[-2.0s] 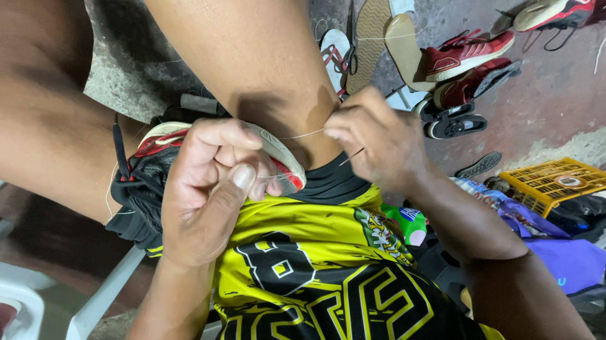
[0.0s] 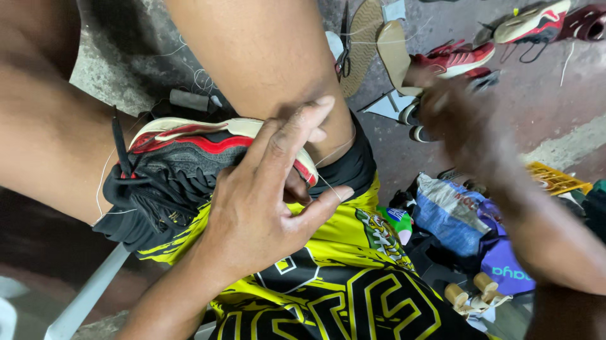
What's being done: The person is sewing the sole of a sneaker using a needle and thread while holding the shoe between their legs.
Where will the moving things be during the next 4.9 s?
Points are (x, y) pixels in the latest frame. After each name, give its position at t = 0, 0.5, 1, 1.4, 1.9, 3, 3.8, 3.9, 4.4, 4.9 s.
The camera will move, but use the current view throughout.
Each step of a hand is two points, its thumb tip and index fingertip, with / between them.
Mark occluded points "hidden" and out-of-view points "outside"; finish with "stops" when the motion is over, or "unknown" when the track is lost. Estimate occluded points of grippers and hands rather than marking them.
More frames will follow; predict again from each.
black, red and cream sneaker: (204, 165) (187, 163) (228, 169) (229, 161) (212, 173) (219, 170) (212, 169) (212, 170) (200, 170) (201, 172)
wooden-handled stitching awl: hidden (383, 178) (360, 165) (345, 156) (329, 171) (335, 179) (360, 181) (359, 174) (302, 205) (314, 175)
white sewing thread: (329, 184) (354, 174) (152, 211) (169, 210) (82, 221) (81, 183) (78, 178) (79, 180) (74, 192) (76, 190)
left hand: (345, 197)/(318, 102) (243, 201)/(236, 169) (122, 233)/(104, 216) (155, 222)/(130, 238) (15, 208)/(8, 226) (159, 204)/(151, 213) (160, 208)/(160, 195) (159, 211)/(165, 192) (154, 220)/(153, 225) (148, 216)/(151, 215)
right hand: (419, 120)/(419, 89) (379, 185)/(361, 134) (309, 180)/(317, 124) (310, 177)/(321, 119) (299, 186)/(304, 135) (294, 202)/(297, 139) (326, 190)/(335, 184) (337, 183)/(346, 185) (267, 201)/(285, 200) (278, 176)/(298, 184)

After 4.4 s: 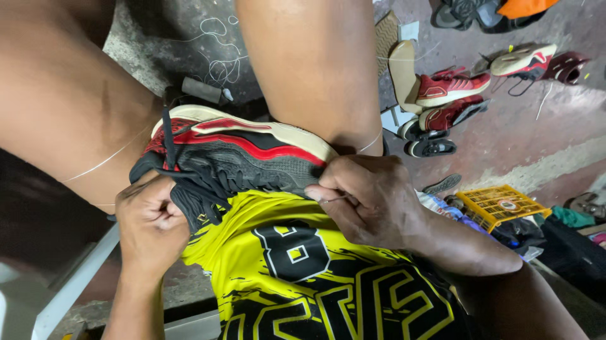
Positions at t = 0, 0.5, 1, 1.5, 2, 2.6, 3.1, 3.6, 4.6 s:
black, red and cream sneaker: (241, 154) (243, 156) (295, 153) (251, 132) (238, 134) (234, 137) (230, 136) (218, 137) (207, 138)
wooden-handled stitching awl: (350, 198) (369, 170) (440, 143) (412, 192) (402, 192) (400, 192) (393, 187) (362, 165) (347, 158)
white sewing thread: (99, 163) (101, 161) (95, 145) stops
left hand: (180, 202)/(181, 207) (176, 197)/(178, 196) (280, 195)/(265, 152) (346, 184)/(350, 137) (344, 185)/(348, 138) (345, 185)/(347, 137) (343, 185)/(343, 136) (340, 181)/(331, 137) (332, 178)/(325, 132)
right hand: (314, 191)/(333, 192) (330, 166)/(347, 176) (446, 121)/(417, 107) (379, 192)/(360, 169) (375, 195)/(353, 167) (381, 201)/(361, 162) (392, 202)/(362, 162) (402, 204)/(366, 154) (391, 194)/(344, 154)

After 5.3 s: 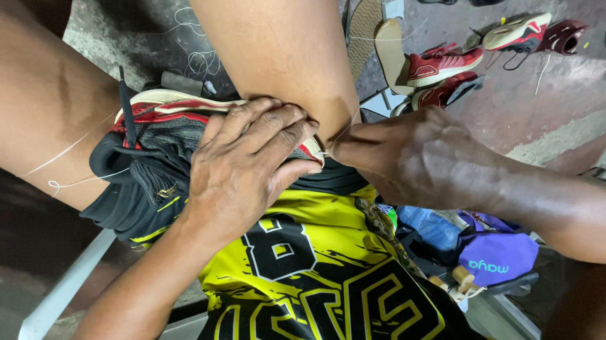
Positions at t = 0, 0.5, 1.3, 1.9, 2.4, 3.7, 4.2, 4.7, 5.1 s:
black, red and cream sneaker: (175, 140) (179, 139) (208, 148) (204, 149) (208, 143) (237, 162) (235, 147) (226, 152) (219, 147)
wooden-handled stitching awl: (331, 155) (340, 164) (362, 187) (362, 187) (362, 187) (356, 171) (334, 161) hidden hidden
white sewing thread: (66, 151) (66, 151) (155, 192) (77, 169) (189, 176) (80, 159) (82, 151) (75, 158) (71, 151)
left hand: (316, 172)/(309, 122) (315, 172)/(307, 122) (134, 203)/(104, 191) (154, 196)/(151, 176) (131, 205)/(142, 205) (223, 202)/(232, 163) (219, 197)/(231, 161) (216, 189)/(228, 157) (208, 187)/(219, 158)
right hand: (366, 166)/(336, 152) (345, 163)/(327, 144) (209, 232)/(139, 208) (188, 207)/(141, 188) (186, 188)/(191, 191) (377, 184)/(354, 156) (363, 169)/(355, 157) (346, 171)/(326, 153) (340, 170)/(325, 154)

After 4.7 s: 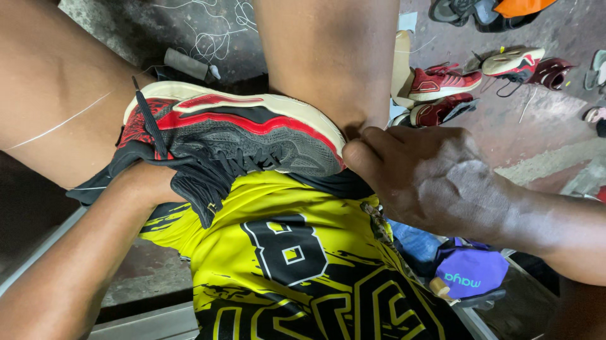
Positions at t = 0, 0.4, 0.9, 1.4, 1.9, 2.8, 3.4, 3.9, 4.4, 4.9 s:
black, red and cream sneaker: (232, 137) (226, 131) (233, 129) (241, 130) (234, 135) (215, 153) (265, 136) (259, 149) (243, 148) (248, 142)
wooden-handled stitching awl: hidden hidden hidden hidden (377, 151) hidden hidden (438, 169) hidden hidden
white sewing thread: (62, 125) (60, 117) (68, 117) (71, 115) (70, 124) (385, 161) (407, 147) (130, 193) (162, 183) (72, 141)
left hand: (219, 175)/(234, 143) (212, 172)/(226, 142) (221, 160)/(236, 134) (223, 155)/(237, 134) (212, 149)/(227, 130) (160, 190)/(169, 172) (391, 189)/(390, 150) (77, 178)/(90, 171) (123, 189)/(107, 229) (76, 163)/(63, 157)
right hand: (376, 168)/(358, 148) (369, 167)/(358, 149) (380, 161)/(366, 143) (392, 162)/(380, 143) (384, 147)/(395, 141) (405, 159)/(459, 146) (395, 173)/(437, 149) (380, 215)/(376, 133) (344, 189)/(354, 112) (333, 196)/(345, 119)

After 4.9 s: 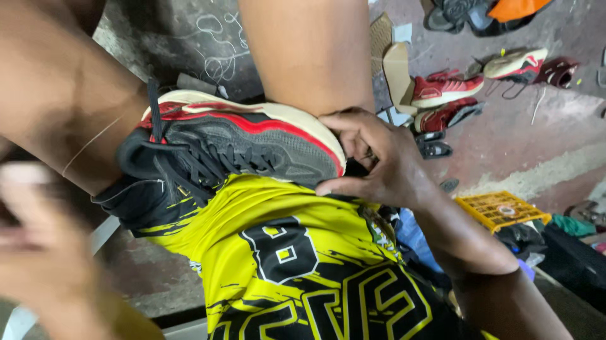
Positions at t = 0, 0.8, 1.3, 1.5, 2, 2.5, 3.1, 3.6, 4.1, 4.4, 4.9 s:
black, red and cream sneaker: (237, 144) (241, 120) (219, 126) (216, 130) (221, 127) (225, 126) (216, 127) (209, 135) (210, 139) (248, 149) (202, 143)
wooden-handled stitching awl: hidden (397, 159) (414, 179) (373, 189) (373, 186) hidden hidden hidden hidden (349, 168) (400, 167)
white sewing thread: (90, 144) (104, 146) (104, 146) (104, 146) (104, 146) (104, 146) (104, 146) (104, 146) (104, 146) (104, 146) (191, 177)
left hand: (92, 163)/(83, 159) (342, 199)/(331, 148) (333, 204)/(322, 149) (335, 204)/(325, 150) (337, 200)/(329, 148) (339, 187)/(335, 139) (342, 178)/(338, 132) (340, 179)/(336, 133) (334, 173)/(333, 132) (211, 169)/(194, 138) (174, 192)/(160, 187)
right hand: (321, 194)/(328, 122) (388, 144)/(378, 133) (400, 179)/(389, 160) (376, 192)/(357, 170) (368, 189)/(347, 166) (390, 193)/(356, 163) (398, 185)/(357, 155) (380, 183)/(361, 158) (354, 173)/(348, 159) (366, 191)/(351, 150) (210, 198)/(171, 181)

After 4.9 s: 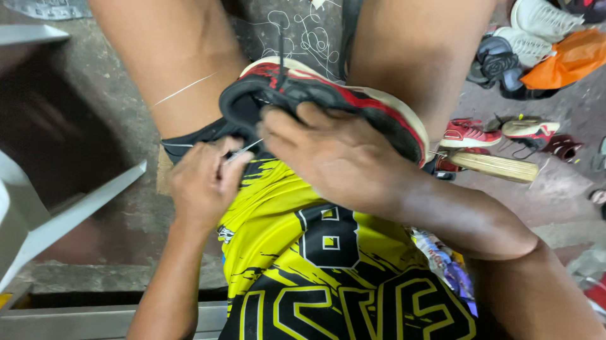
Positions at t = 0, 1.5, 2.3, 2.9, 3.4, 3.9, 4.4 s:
black, red and cream sneaker: (327, 106) (323, 113) (325, 113) (329, 113) (333, 115) (324, 131) (305, 144)
wooden-handled stitching awl: (488, 164) (488, 164) (488, 164) (488, 164) (488, 164) (488, 164) (462, 163)
white sewing thread: (248, 146) (230, 139) (204, 154) (215, 140) (285, 153) (184, 148) (184, 138)
left hand: (238, 153)/(229, 144) (132, 162)/(131, 162) (95, 171)/(97, 179) (273, 140)/(275, 129) (258, 160)/(254, 161) (265, 170)/(256, 172) (279, 166)/(289, 163)
right hand: (300, 162)/(270, 135) (331, 159)/(316, 152) (285, 167)/(268, 149) (320, 173)/(316, 154) (321, 181)/(317, 166) (319, 213)/(309, 194) (428, 192)/(428, 152)

